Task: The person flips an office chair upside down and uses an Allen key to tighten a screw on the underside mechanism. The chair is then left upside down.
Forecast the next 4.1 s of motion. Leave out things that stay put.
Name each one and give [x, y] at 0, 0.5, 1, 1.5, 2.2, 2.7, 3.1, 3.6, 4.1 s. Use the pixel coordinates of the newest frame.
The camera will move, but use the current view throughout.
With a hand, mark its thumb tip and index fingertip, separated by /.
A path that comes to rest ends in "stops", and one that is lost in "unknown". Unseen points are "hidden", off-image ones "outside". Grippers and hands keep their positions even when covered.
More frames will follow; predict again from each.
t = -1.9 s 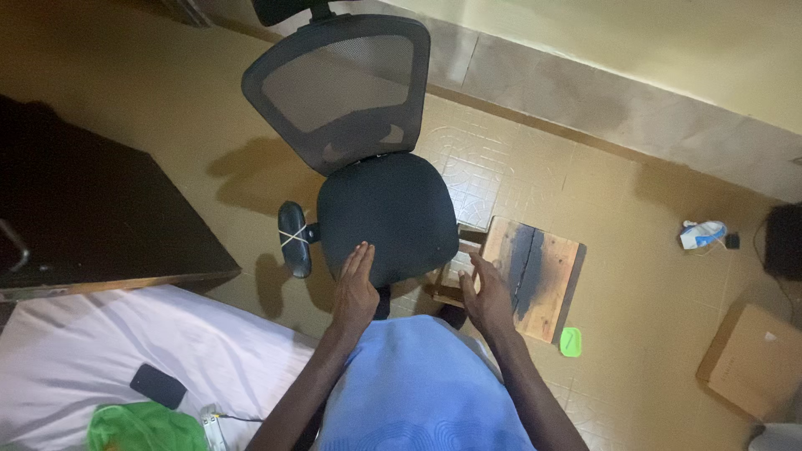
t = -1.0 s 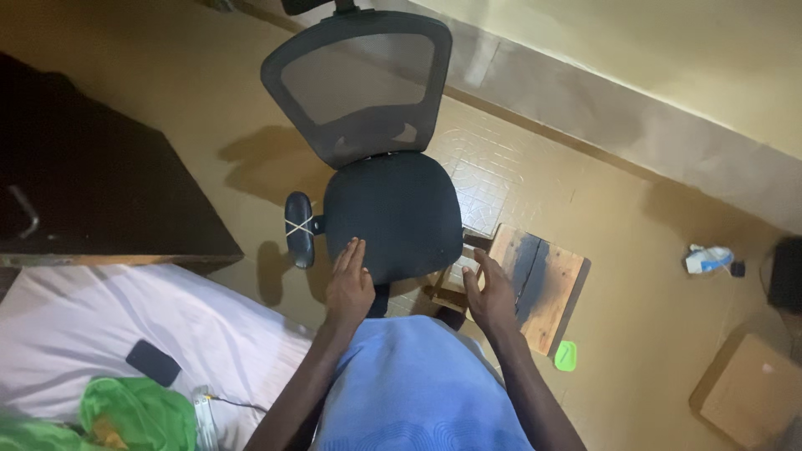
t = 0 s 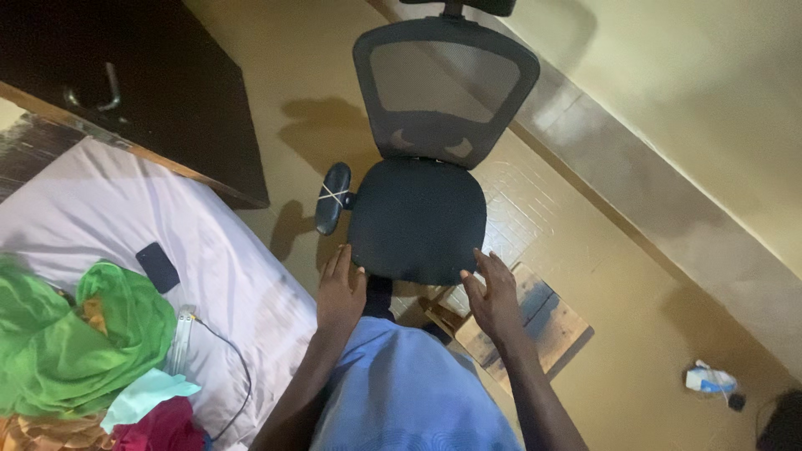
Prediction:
left hand: [361, 270]/[346, 247] [361, 267]/[347, 241] [357, 259]/[346, 234] [351, 270]/[349, 230] [348, 253]/[346, 218] [349, 261]/[342, 228] [343, 250]/[335, 220] [345, 247]/[337, 213] [330, 267]/[323, 239]
right hand: [464, 275]/[477, 252] [468, 264]/[480, 243] [472, 264]/[483, 246] [475, 261]/[487, 243] [476, 254]/[489, 237] [469, 257]/[481, 242] [467, 245]/[477, 229] [465, 241]/[480, 231] [460, 267]/[474, 246]

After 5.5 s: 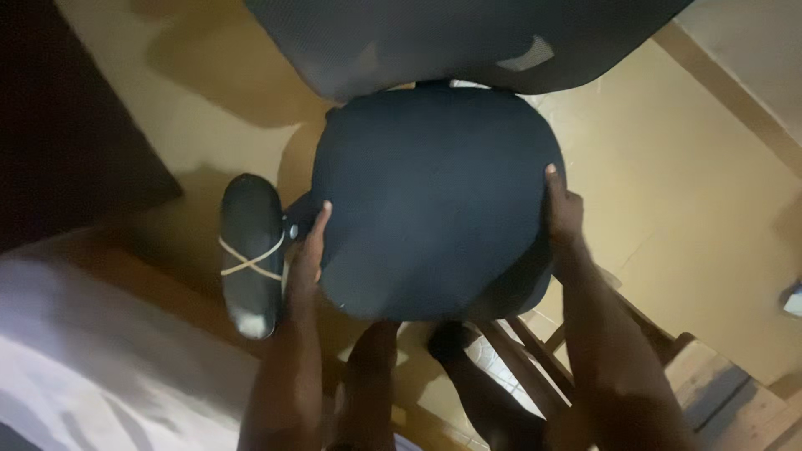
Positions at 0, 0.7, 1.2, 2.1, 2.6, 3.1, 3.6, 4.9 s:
black mesh office chair: [436, 190] [421, 234] [445, 234] outside outside outside [663, 445] [579, 380]
left hand: [330, 207]/[302, 232] [360, 230]/[326, 249] [386, 335]/[317, 285] outside outside outside outside [455, 245]/[433, 237]
right hand: [553, 169]/[546, 196] [529, 227]/[511, 250] [537, 247]/[505, 259] outside outside outside outside/[730, 447] outside

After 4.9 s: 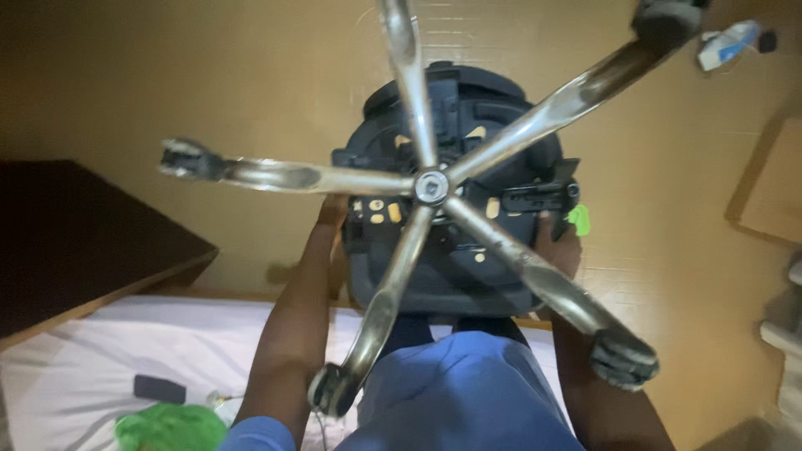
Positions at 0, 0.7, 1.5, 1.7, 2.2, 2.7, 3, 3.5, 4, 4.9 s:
left hand: [347, 184]/[338, 190] [330, 164]/[333, 196] [348, 197]/[349, 206] [348, 207]/[342, 212] [358, 194]/[346, 200] [358, 178]/[339, 202] [366, 180]/[349, 198] [351, 196]/[340, 199] [313, 202]/[314, 195] [421, 309]/[406, 275]
right hand: [540, 212]/[555, 227] [540, 240]/[549, 229] [541, 220]/[539, 225] [549, 215]/[549, 221] [537, 214]/[534, 227] [535, 220]/[538, 229] [536, 226]/[540, 229] [526, 234]/[529, 227] [511, 229]/[535, 227] [539, 139]/[525, 139]

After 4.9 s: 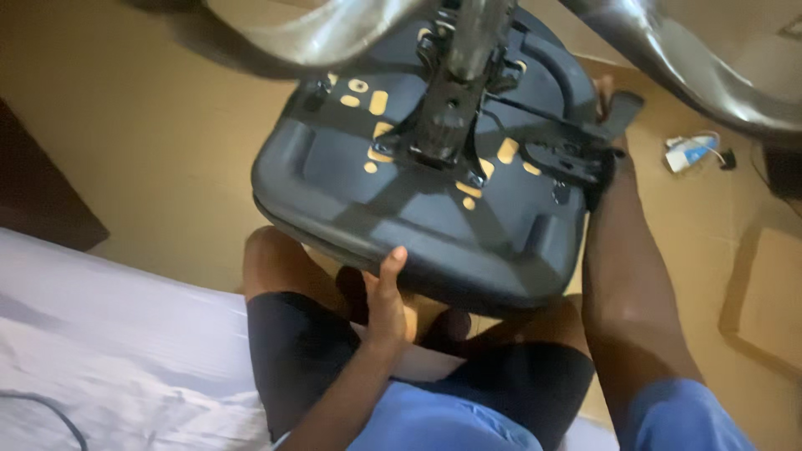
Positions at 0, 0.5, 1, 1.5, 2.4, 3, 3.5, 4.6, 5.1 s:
black mesh office chair: [436, 144] [426, 145] [422, 152] [423, 131] [417, 134] [433, 108] [427, 99] [427, 120] [420, 110]
left hand: [400, 259]/[382, 231] [394, 258]/[384, 248] [377, 262]/[396, 255] [339, 214]/[361, 204] [321, 199]/[352, 190] [271, 58]/[292, 77] [296, 72]/[275, 87] [331, 157]/[325, 147] [302, 119]/[286, 118]
right hand: [579, 84]/[559, 89] [575, 72]/[556, 76] [562, 84]/[544, 87] [558, 83]/[539, 84] [604, 74]/[582, 71] [582, 151]/[562, 150] [587, 138]/[562, 145] [518, 169]/[514, 182] [497, 154]/[490, 161]

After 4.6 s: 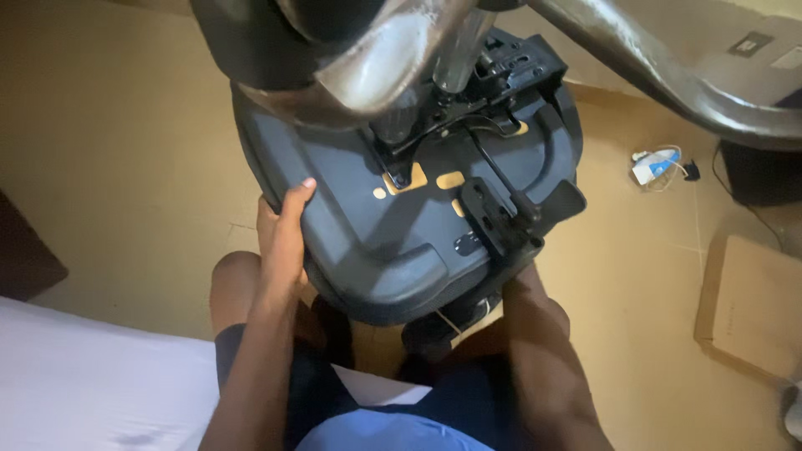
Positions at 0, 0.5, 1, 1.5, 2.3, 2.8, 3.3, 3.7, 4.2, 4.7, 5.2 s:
left hand: [304, 184]/[302, 174] [279, 146]/[267, 144] [278, 101]/[290, 109] [279, 117]/[287, 117] [285, 177]/[256, 155] [238, 166]/[293, 168] [229, 171]/[269, 165] [245, 165]/[262, 167] [265, 175]/[263, 166] [267, 167]/[229, 139] [267, 165]/[234, 138]
right hand: [499, 200]/[495, 213] [478, 185]/[471, 192] [483, 261]/[480, 261] [539, 244]/[526, 233] [573, 199]/[570, 218] [573, 152]/[564, 143] [575, 148]/[569, 144] [565, 164]/[560, 167] [563, 188]/[539, 188] [521, 288]/[645, 216] [687, 208]/[703, 162]

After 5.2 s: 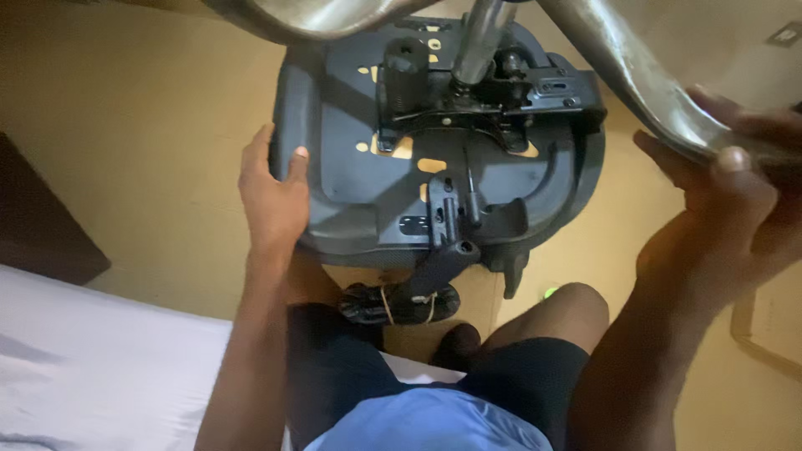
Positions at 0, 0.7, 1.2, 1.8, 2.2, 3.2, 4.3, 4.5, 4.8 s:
black mesh office chair: [430, 132] [419, 135] [385, 117] stops
silver Allen key: hidden hidden hidden hidden hidden [562, 242] [697, 226] [721, 234] [692, 245]
left hand: [299, 149]/[268, 124] [451, 272]/[439, 240] [445, 266]/[434, 235] [411, 252]/[423, 227] [596, 290]/[604, 276] [572, 219]/[570, 216] [634, 226]/[633, 228] [695, 241]/[694, 236] [665, 274]/[665, 246]
right hand: [723, 168]/[739, 121] [490, 215]/[494, 206] [532, 201]/[520, 199] [560, 295]/[542, 302] [657, 337]/[639, 325] [566, 252]/[565, 252] [677, 233]/[683, 234] [698, 243]/[708, 243] [665, 262]/[669, 257]

